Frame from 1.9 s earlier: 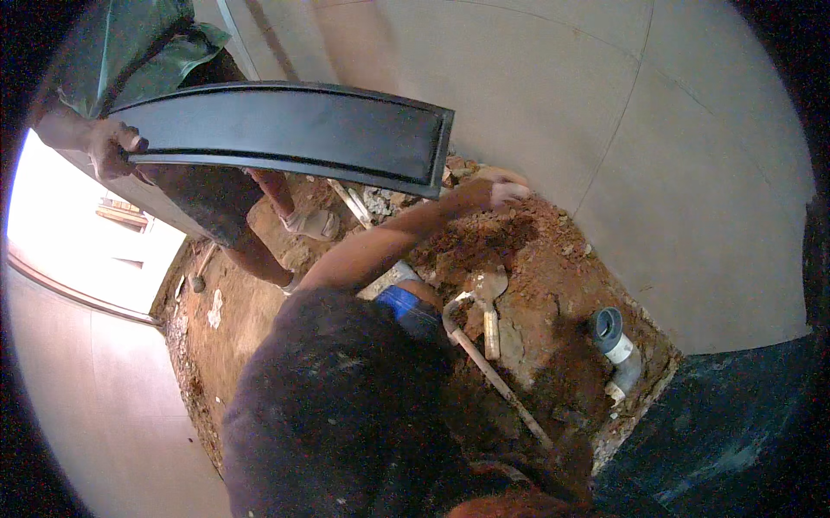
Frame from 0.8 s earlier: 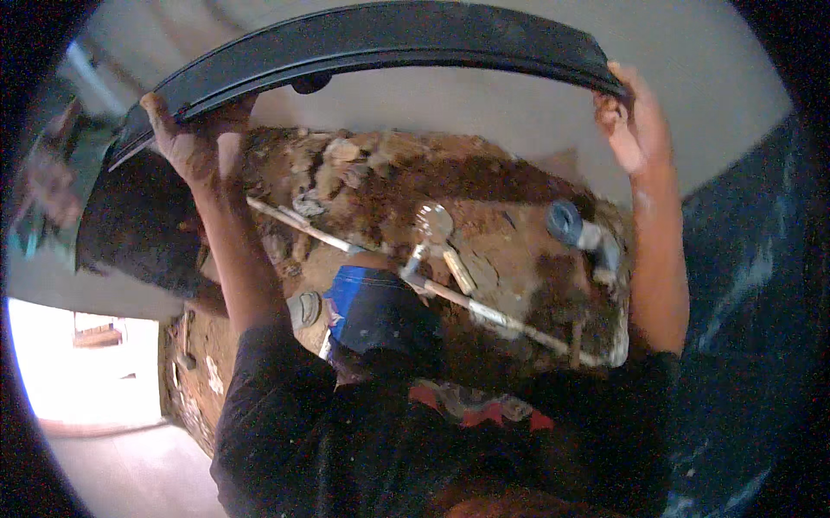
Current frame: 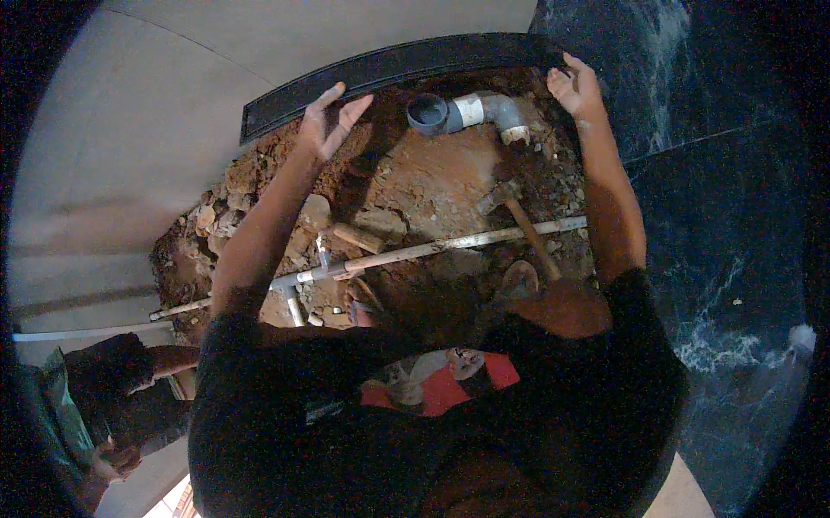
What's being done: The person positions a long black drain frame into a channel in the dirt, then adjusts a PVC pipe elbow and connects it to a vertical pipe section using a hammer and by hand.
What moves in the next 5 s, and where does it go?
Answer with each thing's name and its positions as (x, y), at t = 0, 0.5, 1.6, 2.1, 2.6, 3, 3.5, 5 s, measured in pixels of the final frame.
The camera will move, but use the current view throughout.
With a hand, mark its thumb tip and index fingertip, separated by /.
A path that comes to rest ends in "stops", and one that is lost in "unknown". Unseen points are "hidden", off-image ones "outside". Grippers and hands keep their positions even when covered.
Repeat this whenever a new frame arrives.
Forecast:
long black drain frame: (405, 65) (419, 92) (425, 100) stops
left hand: (340, 88)/(352, 88) (377, 117)/(379, 112) (380, 118)/(387, 114) (382, 122)/(388, 120) (383, 121)/(389, 119) (380, 125)/(384, 119) stops
right hand: (567, 54)/(558, 64) (551, 74)/(547, 81) (546, 94)/(544, 94) (543, 105)/(542, 91) (547, 102)/(542, 96) (540, 103)/(536, 98) (541, 105)/(540, 91) (546, 104)/(543, 92)

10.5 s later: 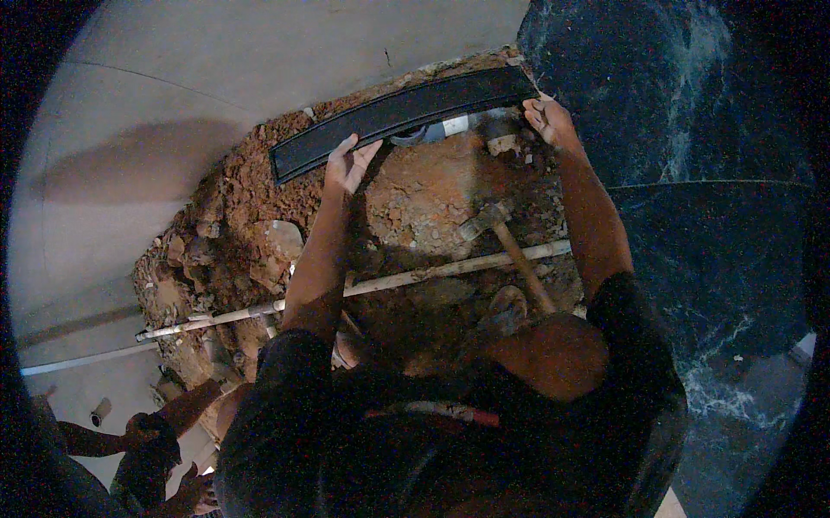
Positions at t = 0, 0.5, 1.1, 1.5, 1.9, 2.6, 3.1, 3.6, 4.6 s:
long black drain frame: (403, 110) (403, 111) (394, 113) (397, 110) (407, 106) (375, 101) (374, 108) (387, 104) (396, 107)
left hand: (352, 138)/(360, 135) (352, 138)/(361, 135) (348, 139)/(354, 134) (345, 140)/(350, 136) (348, 134)/(361, 128) (309, 140)/(317, 129) (310, 150)/(318, 142) (325, 136)/(333, 131) (264, 168)/(271, 164)
right hand: (537, 101)/(532, 99) (534, 102)/(530, 91) (531, 98)/(529, 88) (530, 96)/(528, 88) (534, 107)/(531, 98) (456, 138)/(463, 125) (454, 115)/(443, 112) (440, 98)/(439, 109) (452, 92)/(445, 112)

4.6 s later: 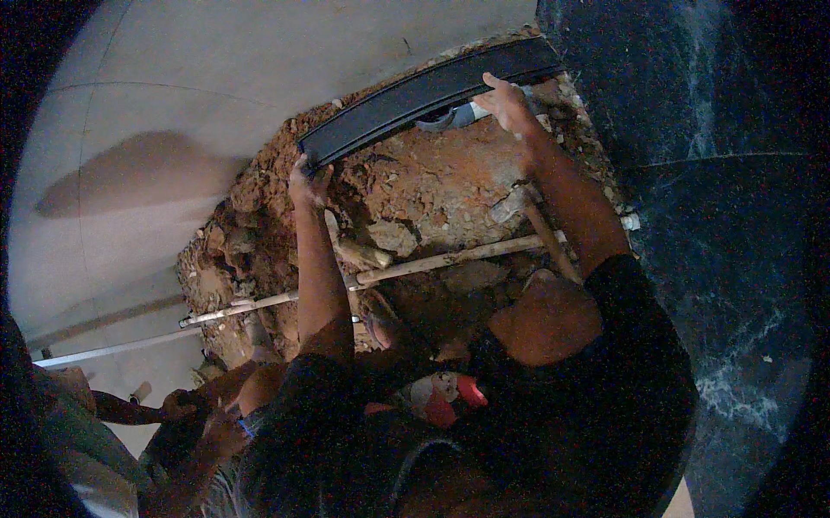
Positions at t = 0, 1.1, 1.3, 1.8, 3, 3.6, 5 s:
long black drain frame: (428, 93) (436, 92) (445, 90) (444, 92) (431, 79) (400, 68) (427, 63)
left hand: (302, 155)/(309, 152) (322, 172)/(318, 160) (327, 160)/(331, 153) (322, 163)/(322, 154) (313, 150)/(314, 145) (289, 151)/(285, 142) (309, 131)/(310, 126)
right hand: (483, 77)/(479, 97) (488, 99)/(492, 78) (499, 102)/(501, 79) (498, 103)/(496, 82) (489, 67)/(487, 80) (458, 48)/(460, 56) (486, 51)/(487, 54)

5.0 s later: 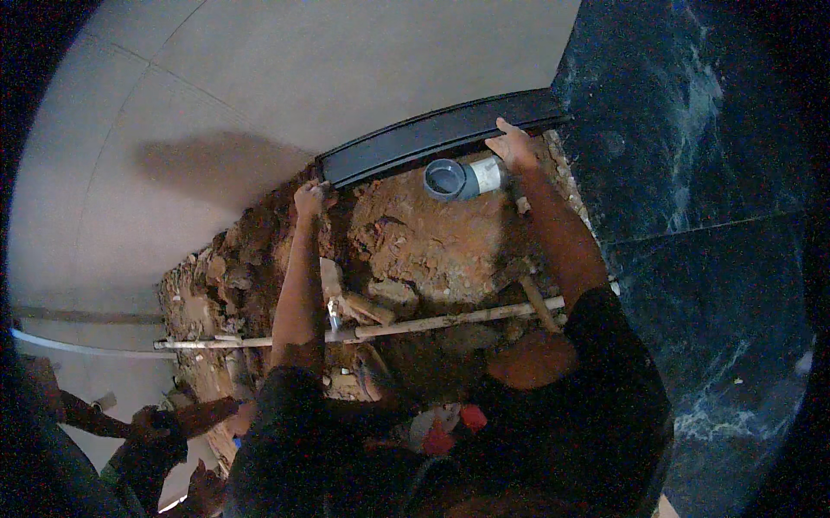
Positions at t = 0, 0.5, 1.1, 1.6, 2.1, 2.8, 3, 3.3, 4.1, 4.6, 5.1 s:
long black drain frame: (440, 132) (429, 128) (454, 141) (436, 135) (443, 133) (443, 134) (437, 133) (421, 125) (428, 128) (439, 139) (446, 159)
left hand: (321, 181)/(322, 176) (321, 184)/(321, 186) (349, 200)/(343, 190) (333, 194)/(324, 192) (337, 189)/(330, 188) (335, 181)/(330, 179) (326, 180)/(321, 179) (313, 182)/(317, 184) (318, 190)/(310, 188) (327, 184)/(330, 188) (330, 202)/(334, 199)
right hand: (493, 126)/(492, 129) (493, 109)/(484, 120) (513, 126)/(507, 132) (498, 117)/(490, 125) (506, 120)/(499, 125) (501, 120)/(496, 127) (498, 122)/(493, 127) (485, 110)/(480, 118) (483, 121)/(481, 129) (503, 123)/(494, 126) (504, 156)/(498, 161)

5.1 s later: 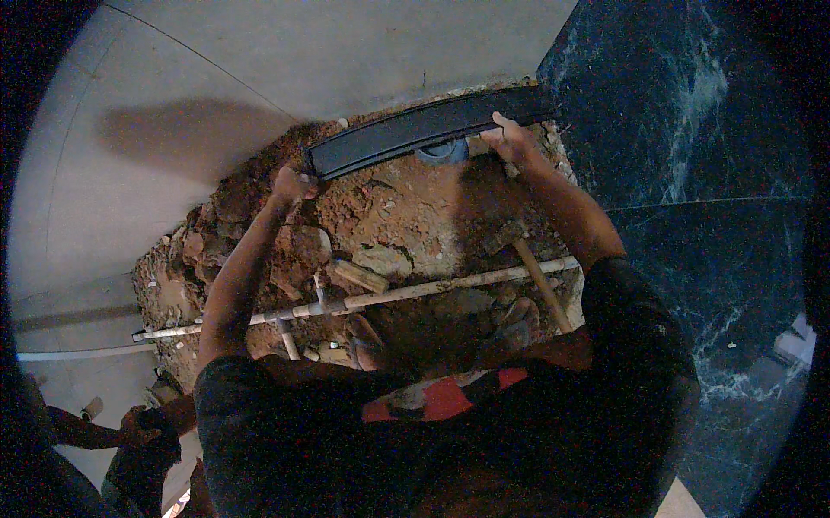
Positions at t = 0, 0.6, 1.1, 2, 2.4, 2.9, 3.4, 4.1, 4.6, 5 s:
long black drain frame: (429, 126) (433, 137) (445, 137) (427, 133) (407, 129) (438, 137) (438, 135) (432, 135) stops
left hand: (308, 172)/(311, 170) (314, 181)/(318, 176) (324, 170)/(331, 180) (313, 191)/(302, 183) (284, 187)/(273, 182) (319, 170)/(306, 166) (321, 158)/(307, 149) (293, 142)/(290, 130) (287, 136)/(287, 124) (276, 135)/(274, 125)
right hand: (489, 124)/(482, 129) (487, 133)/(480, 136) (500, 133)/(498, 135) (480, 129)/(477, 129) (464, 120)/(458, 123) (493, 132)/(486, 139) (494, 138)/(493, 134) (501, 163)/(494, 168) (522, 183)/(521, 180) (528, 179)/(529, 174)

